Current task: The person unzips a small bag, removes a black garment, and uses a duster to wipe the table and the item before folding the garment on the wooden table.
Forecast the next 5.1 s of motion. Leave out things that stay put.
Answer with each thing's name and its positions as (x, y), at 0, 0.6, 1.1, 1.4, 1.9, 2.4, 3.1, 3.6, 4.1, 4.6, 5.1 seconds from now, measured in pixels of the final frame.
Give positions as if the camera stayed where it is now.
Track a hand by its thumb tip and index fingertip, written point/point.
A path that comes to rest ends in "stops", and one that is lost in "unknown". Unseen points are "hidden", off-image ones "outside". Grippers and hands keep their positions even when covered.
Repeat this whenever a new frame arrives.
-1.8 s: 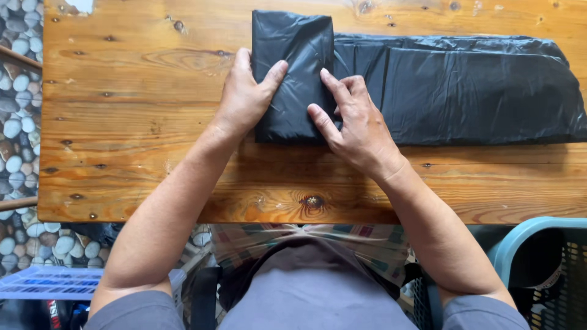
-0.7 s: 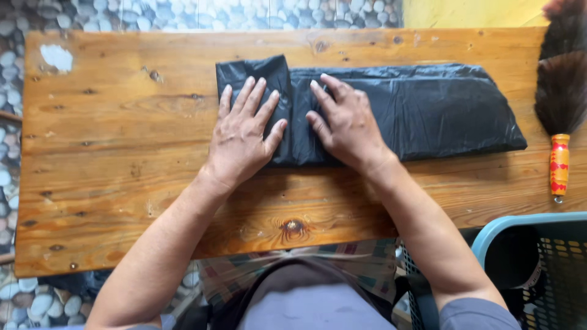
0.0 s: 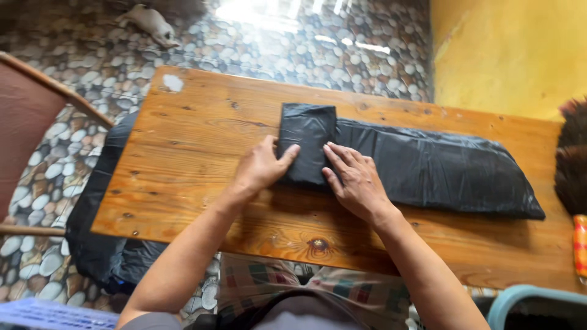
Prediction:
black plastic garment: (404, 163) (405, 164) (412, 165) (415, 161) (420, 160) (420, 168) (419, 168) (412, 169) (404, 166) (411, 166) (391, 158)
left hand: (297, 148)/(279, 143) (325, 171)/(305, 148) (333, 181)/(310, 138) (338, 190)/(339, 144) (338, 176)/(367, 155) (335, 183)/(351, 157) (363, 175)/(361, 141) (361, 174)/(360, 139) (363, 172)/(377, 148) (369, 175)/(375, 150) (353, 167)/(359, 141)
right hand: (325, 172)/(324, 149) (330, 171)/(329, 149) (340, 165)/(334, 148) (358, 148)/(341, 145) (376, 138)/(375, 136) (380, 154)/(393, 130) (369, 157)/(376, 136) (412, 144)/(403, 136) (545, 168)/(526, 157) (556, 211)/(565, 206) (470, 197)/(459, 199)

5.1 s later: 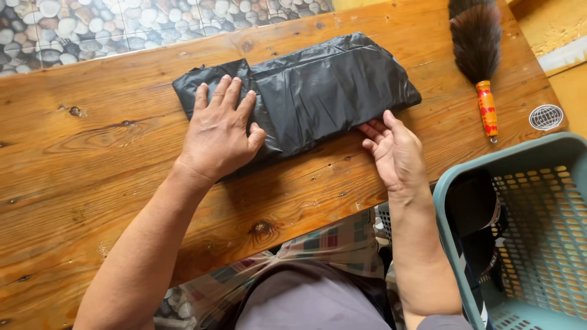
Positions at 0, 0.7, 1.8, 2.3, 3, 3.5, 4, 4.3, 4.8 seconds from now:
black plastic garment: (295, 99) (303, 96) (296, 95) (267, 105) (263, 105) (296, 100) (301, 94) (305, 90) (272, 97)
left hand: (257, 129)/(252, 93) (267, 128)/(285, 100) (277, 129)/(286, 102) (281, 129)/(288, 100) (280, 128)/(292, 91) (283, 127)/(292, 96) (309, 115)/(313, 99) (327, 122)/(341, 91) (322, 123)/(321, 106)
right hand: (385, 110)/(377, 114) (351, 104)/(359, 99) (352, 97)/(359, 85) (339, 130)/(322, 101) (323, 143)/(298, 97) (339, 107)/(354, 90) (342, 104)/(356, 87) (345, 102)/(357, 88) (346, 112)/(343, 89)

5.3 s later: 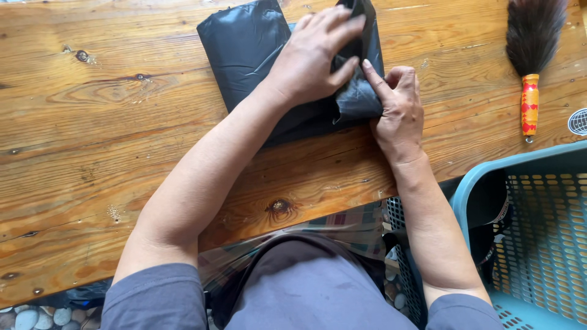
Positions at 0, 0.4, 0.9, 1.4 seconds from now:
black plastic garment: (293, 69) (294, 68) (299, 78) (297, 81)
left hand: (357, 63)/(359, 24) (352, 63)/(362, 25) (315, 133)/(313, 73) (300, 145)/(310, 88)
right hand: (385, 103)/(366, 63) (348, 88)/(357, 51) (338, 95)/(346, 59) (336, 99)/(342, 62)

